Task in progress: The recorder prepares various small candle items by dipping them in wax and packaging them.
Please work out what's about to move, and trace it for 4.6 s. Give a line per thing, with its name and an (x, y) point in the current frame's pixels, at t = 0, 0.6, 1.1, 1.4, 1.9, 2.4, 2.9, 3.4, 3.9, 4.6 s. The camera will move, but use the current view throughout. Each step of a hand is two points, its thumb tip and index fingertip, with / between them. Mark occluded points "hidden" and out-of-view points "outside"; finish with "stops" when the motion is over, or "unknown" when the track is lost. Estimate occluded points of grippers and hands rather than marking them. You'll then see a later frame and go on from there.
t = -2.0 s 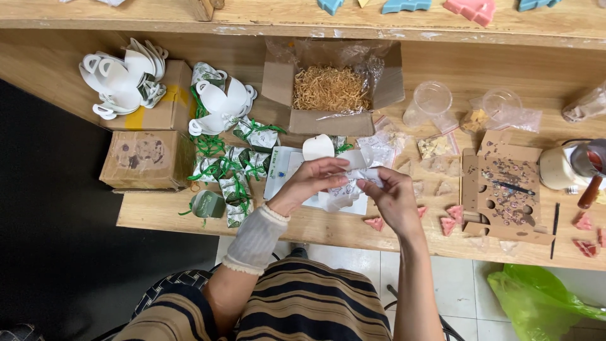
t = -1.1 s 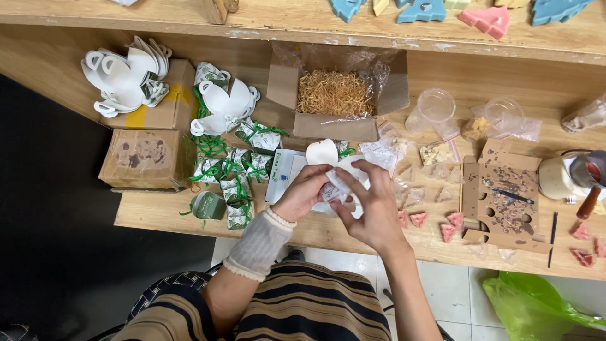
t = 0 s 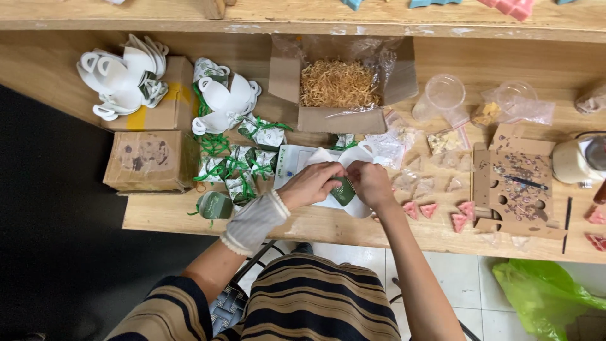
green and white petal-fold gift box: (343, 184) (346, 177) (348, 176) (352, 176) (347, 177) (348, 177) (352, 174) (352, 175) stops
left hand: (339, 184)/(338, 175) (341, 172)/(336, 163) (345, 165)/(344, 161) (346, 167)/(343, 164) (338, 173)/(337, 168) (342, 174)/(342, 169) (345, 172)/(346, 169) (351, 172)/(345, 171) (347, 171)/(343, 171) (351, 186)/(348, 163)
right hand: (349, 177)/(353, 172) (357, 177)/(353, 161) (357, 172)/(354, 161) (395, 181)/(399, 170) (356, 185)/(357, 167) (360, 180)/(361, 172) (360, 177)/(364, 160) (363, 178)/(364, 164) (359, 177)/(363, 168) (358, 182)/(359, 172)

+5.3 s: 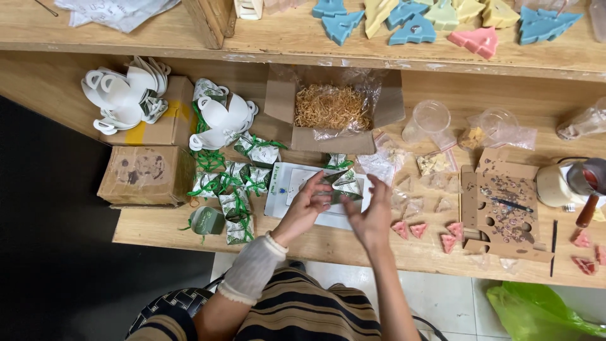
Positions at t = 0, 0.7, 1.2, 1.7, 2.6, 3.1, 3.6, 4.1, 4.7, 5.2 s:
green and white petal-fold gift box: (345, 186) (337, 183) (313, 177) (278, 175) (312, 148) (310, 150) (293, 159) (268, 181) (225, 185) (200, 192)
small candle wrapped in white tissue paper: hidden (340, 182) (320, 176) (275, 166) (311, 140) (309, 141) (292, 152) (268, 173) (223, 177) (196, 183)
closed gift box tied with green ribbon: (338, 162) (338, 162) (338, 162) (338, 162) (338, 162) (338, 162) (338, 162) (355, 161) (368, 161) (275, 159)
open cardboard box of shredded paper: (334, 108) (334, 108) (334, 108) (334, 108) (333, 123) (336, 124) (338, 117) (333, 105) stops
left hand: (324, 204)/(324, 172) (329, 225)/(318, 166) (311, 201)/(312, 160) (276, 183)/(268, 157) (308, 154)/(305, 135) (306, 154)/(304, 137) (288, 166)/(289, 147) (263, 187)/(263, 169) (220, 191)/(217, 174) (194, 198)/(189, 180)
right hand: (343, 196)/(368, 174) (362, 180)/(353, 169) (309, 183)/(331, 154) (345, 115)/(358, 99) (344, 138)/(341, 137) (337, 157)/(346, 153) (341, 143)/(343, 140) (332, 165)/(331, 164) (379, 155)/(382, 155) (292, 156)/(289, 150)

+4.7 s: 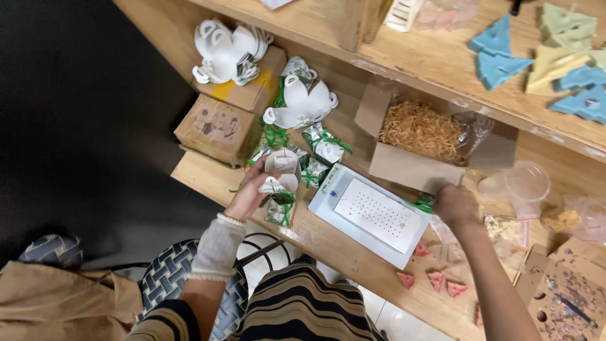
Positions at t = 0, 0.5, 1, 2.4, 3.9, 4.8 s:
green and white petal-fold gift box: (281, 170) (257, 168) (290, 174) (359, 161) (369, 166) (395, 163)
small candle wrapped in white tissue paper: (282, 162) (256, 159) (292, 165) (365, 154) (374, 159) (402, 159)
closed gift box tied with green ribbon: (427, 203) (339, 166) (264, 157) stops
open cardboard box of shredded paper: (428, 137) (428, 137) (414, 132) (421, 149) stops
left hand: (275, 174)/(277, 157) (251, 173)/(250, 153) (283, 178)/(286, 159) (351, 159)/(363, 145) (364, 168)/(370, 149) (385, 154)/(395, 158)
right hand: (439, 200)/(442, 201) (357, 170)/(355, 163) (396, 168)/(409, 155) (467, 215)/(465, 195) (415, 171)/(423, 175) (430, 186)/(428, 165)

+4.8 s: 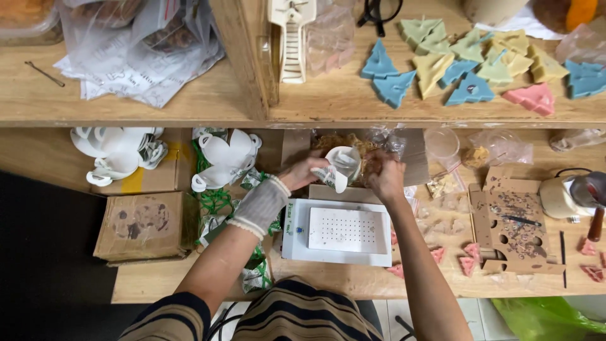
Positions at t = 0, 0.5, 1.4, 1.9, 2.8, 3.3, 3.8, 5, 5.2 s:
green and white petal-fold gift box: (341, 167) (346, 180) (335, 167) (352, 177) (349, 168) (352, 168) (356, 171) (365, 165) (367, 163)
small candle wrapped in white tissue paper: (345, 161) (352, 176) (341, 162) (359, 175) hidden hidden hidden hidden hidden
clump of tan shredded paper: (371, 161) (365, 146) (391, 147) (406, 145) (359, 154) (359, 157) (361, 161) (365, 166) (363, 160)
left hand: (328, 164)/(338, 162) (332, 187)/(356, 160) (323, 171)/(342, 147) (342, 178)/(363, 164) (344, 171)/(347, 144) (346, 174)/(337, 143) (355, 178)/(361, 149) (359, 162)/(380, 133) (355, 152)/(363, 135)
right hand: (379, 173)/(368, 157) (376, 156)/(372, 145) (417, 149)/(411, 139) (413, 150)/(407, 140) (365, 171)/(364, 157) (355, 171)/(377, 129) (373, 173)/(379, 149) (370, 155)/(375, 140) (376, 152)/(383, 141)

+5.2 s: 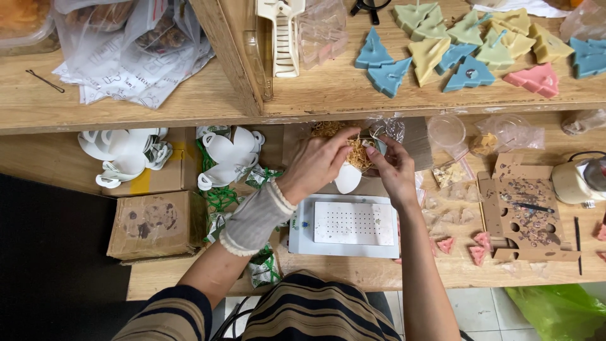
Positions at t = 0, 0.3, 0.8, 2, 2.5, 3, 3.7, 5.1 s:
green and white petal-fold gift box: (363, 159) (362, 161) (373, 165) (400, 180) (378, 169) (371, 164) (370, 165) (326, 155)
clump of tan shredded paper: (359, 156) (361, 157) (373, 163) (404, 181) (383, 176) (375, 172) (372, 164) (326, 163)
left hand: (348, 149)/(357, 132) (328, 135)/(335, 125) (346, 160)/(353, 147) (393, 175)/(401, 121) (371, 173)/(377, 136) (376, 162)/(364, 129) (374, 164)/(371, 138) (330, 164)/(344, 139)
right hand: (371, 149)/(378, 136) (376, 152)/(383, 140) (391, 158)/(392, 148) (421, 180)/(426, 165) (383, 171)/(402, 146) (382, 173)/(393, 136) (378, 167)/(396, 136) (406, 130)/(407, 124)

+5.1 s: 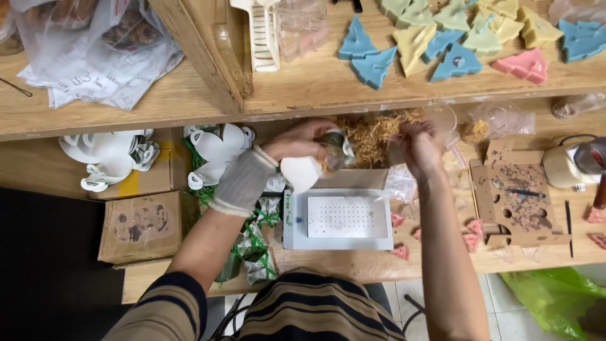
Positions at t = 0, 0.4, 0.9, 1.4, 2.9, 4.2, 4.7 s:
green and white petal-fold gift box: (324, 154) (336, 160) (322, 151) (329, 152) (361, 141) (359, 160) (362, 160)
clump of tan shredded paper: (393, 128) (377, 139) (401, 133) (419, 129) (367, 145) (361, 166) (369, 161)
left hand: (328, 164)/(342, 138) (337, 164)/(352, 143) (319, 152)/(329, 131) (324, 156)/(335, 128) (370, 144)/(357, 110) (357, 161)/(359, 124) (361, 175)/(365, 123)
right hand: (403, 128)/(405, 121) (394, 135)/(387, 119) (418, 131)/(416, 124) (422, 133)/(425, 115) (370, 153)/(387, 113) (378, 168)/(372, 141) (384, 160)/(378, 142)

